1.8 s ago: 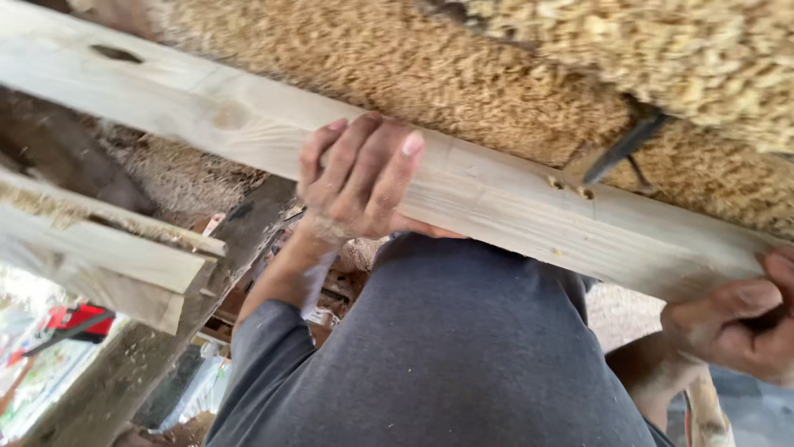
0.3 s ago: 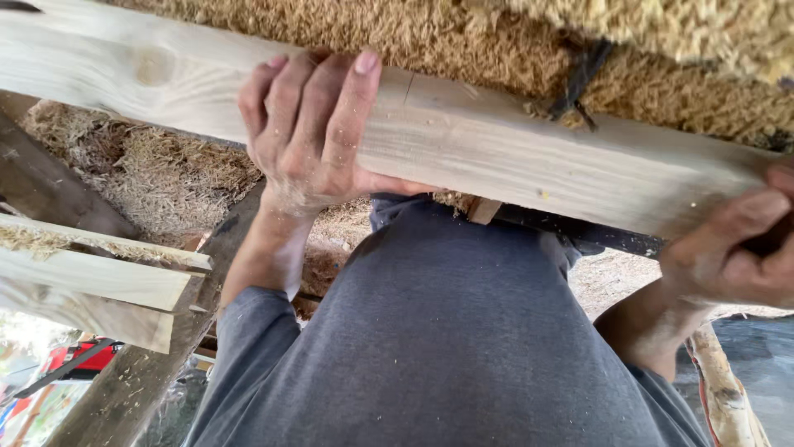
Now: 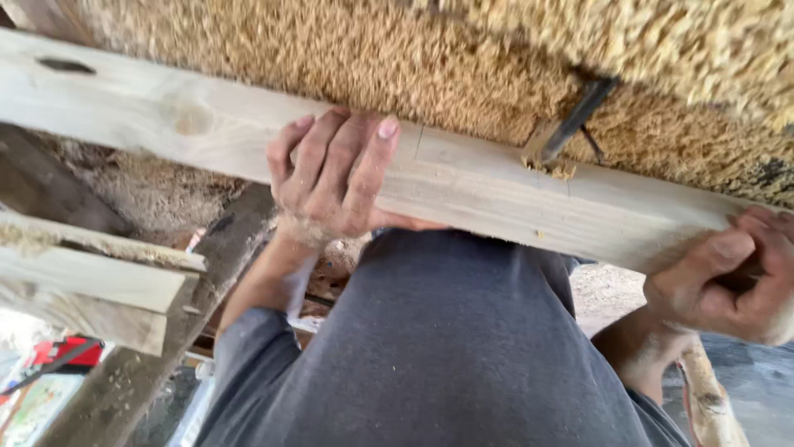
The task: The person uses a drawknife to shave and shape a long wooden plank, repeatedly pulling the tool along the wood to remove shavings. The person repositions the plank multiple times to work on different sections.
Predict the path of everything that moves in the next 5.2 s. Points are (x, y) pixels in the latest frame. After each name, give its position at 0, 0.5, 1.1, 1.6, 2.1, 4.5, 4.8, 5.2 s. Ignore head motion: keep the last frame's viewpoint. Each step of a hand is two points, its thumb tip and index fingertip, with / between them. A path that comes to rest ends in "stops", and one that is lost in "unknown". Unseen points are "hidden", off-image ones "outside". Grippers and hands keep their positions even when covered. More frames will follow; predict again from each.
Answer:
long pale wooden plank with a dark knot: (521, 199) (528, 203) (530, 173) (508, 191) (526, 170) outside (591, 82) (535, 195)
left hand: (433, 218)/(389, 114) (420, 223)/(386, 128) (422, 209)/(381, 96) (418, 206)/(380, 93) (422, 205)/(387, 88) (620, 74)/outside (513, 153)/outside (431, 205)/(386, 107)
right hand: (743, 236)/(740, 219) (759, 248)/(761, 229) (756, 229)/(754, 216) (756, 217)/(744, 213) (771, 220)/(765, 208) unknown

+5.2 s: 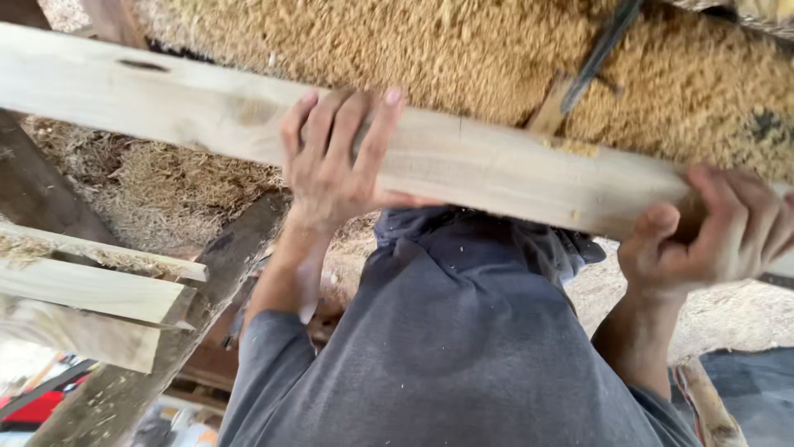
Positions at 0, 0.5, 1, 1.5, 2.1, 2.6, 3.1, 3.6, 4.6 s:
long pale wooden plank with a dark knot: (540, 180) (546, 193) (554, 211) (567, 155) (559, 187) (571, 195) (566, 160) (566, 190) (574, 167)
left hand: (438, 197)/(397, 95) (419, 223)/(381, 124) (416, 224)/(383, 119) (433, 184)/(392, 68) (435, 212)/(401, 103) (427, 214)/(391, 111) (434, 189)/(403, 78) (440, 211)/(408, 104) (447, 195)/(415, 76)
right hand: (681, 204)/(705, 163) (703, 239)/(712, 215) (715, 252)/(722, 232) (745, 193)/(740, 176) (729, 206)/(730, 196) (746, 235)/(742, 224) (742, 195)/(731, 177) (741, 205)/(737, 194) (745, 201)/(736, 180)

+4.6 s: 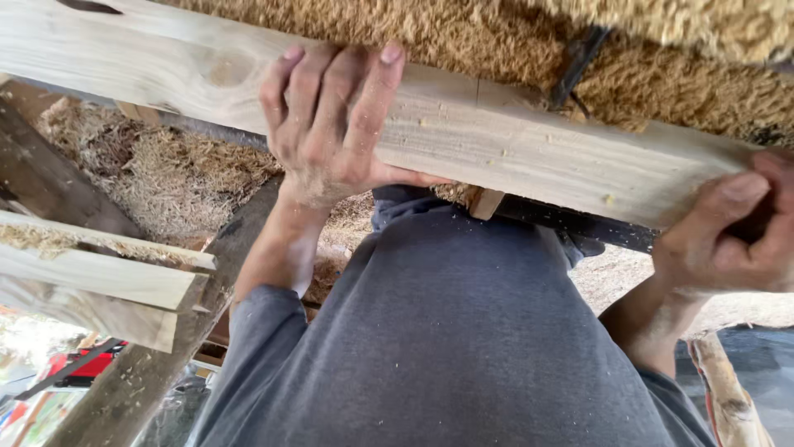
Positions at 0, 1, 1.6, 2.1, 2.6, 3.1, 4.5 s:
long pale wooden plank with a dark knot: (564, 159) (539, 189) (564, 177) (575, 183) (552, 185) (580, 178) (582, 181)
left hand: (434, 189)/(391, 72) (430, 210)/(386, 103) (448, 186)/(402, 72) (447, 215)/(406, 108) (438, 204)/(393, 98) (462, 197)/(417, 84) (471, 195)/(425, 76)

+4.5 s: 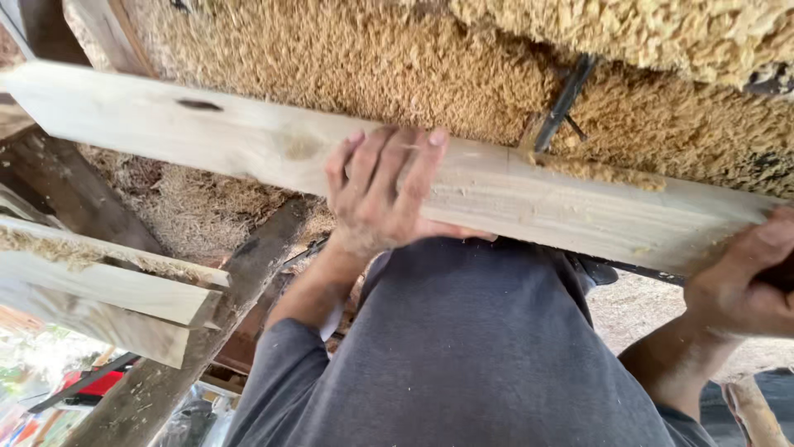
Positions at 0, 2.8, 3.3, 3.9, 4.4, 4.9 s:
long pale wooden plank with a dark knot: (589, 211) (610, 203) (622, 189) (607, 132) (619, 98) (595, 135)
left hand: (478, 222)/(433, 110) (484, 238)/(468, 147) (504, 215)/(474, 95) (534, 153)/(505, 15) (523, 164)/(500, 23) (526, 164)/(497, 29)

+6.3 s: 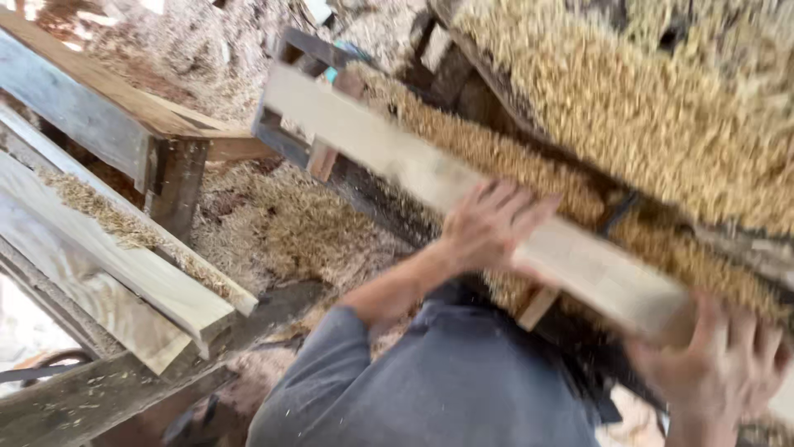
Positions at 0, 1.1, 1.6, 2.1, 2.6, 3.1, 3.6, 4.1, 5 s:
long pale wooden plank with a dark knot: (602, 273) (585, 299) (619, 258) (627, 280) (590, 334) (563, 337) (587, 289) (599, 286) (586, 278)
left hand: (549, 292)/(558, 195) (535, 296)/(540, 201) (576, 287)/(587, 176) (579, 304)/(584, 194) (517, 323)/(516, 237) (506, 321)/(504, 239) (530, 302)/(541, 211) (557, 302)/(566, 201) (526, 287)/(531, 196)
right hand: (628, 324)/(705, 311) (609, 332)/(682, 309) unknown

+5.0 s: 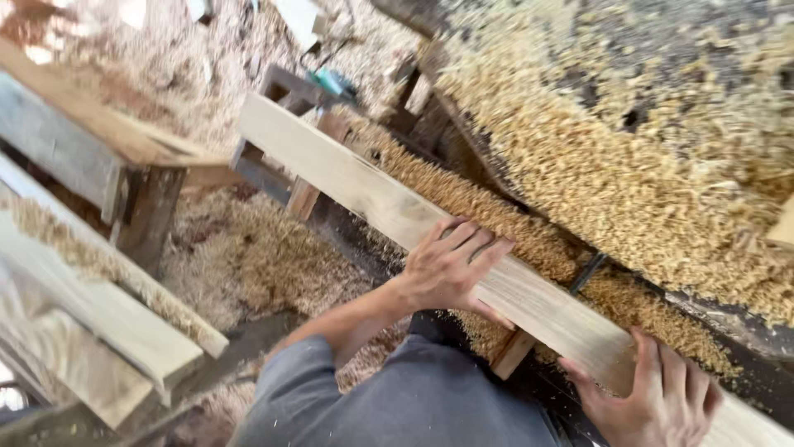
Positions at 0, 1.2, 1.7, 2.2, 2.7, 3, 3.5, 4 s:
long pale wooden plank with a dark knot: (558, 320) (536, 340) (513, 346) (505, 325) (511, 324) (558, 351) (597, 386) (520, 339)
left hand: (501, 329)/(507, 239) (452, 338)/(451, 252) (438, 330)/(437, 248) (427, 323)/(423, 239) (448, 321)/(449, 230) (487, 341)/(490, 250) (489, 362)/(505, 275) (437, 320)/(443, 241)
right hand: (577, 368)/(647, 342) (526, 393)/(603, 363) (518, 388)/(622, 353) (500, 382)/(608, 353) (516, 386)/(628, 353) (553, 408)/(656, 377) outside/(700, 413) (552, 420)/(638, 393)

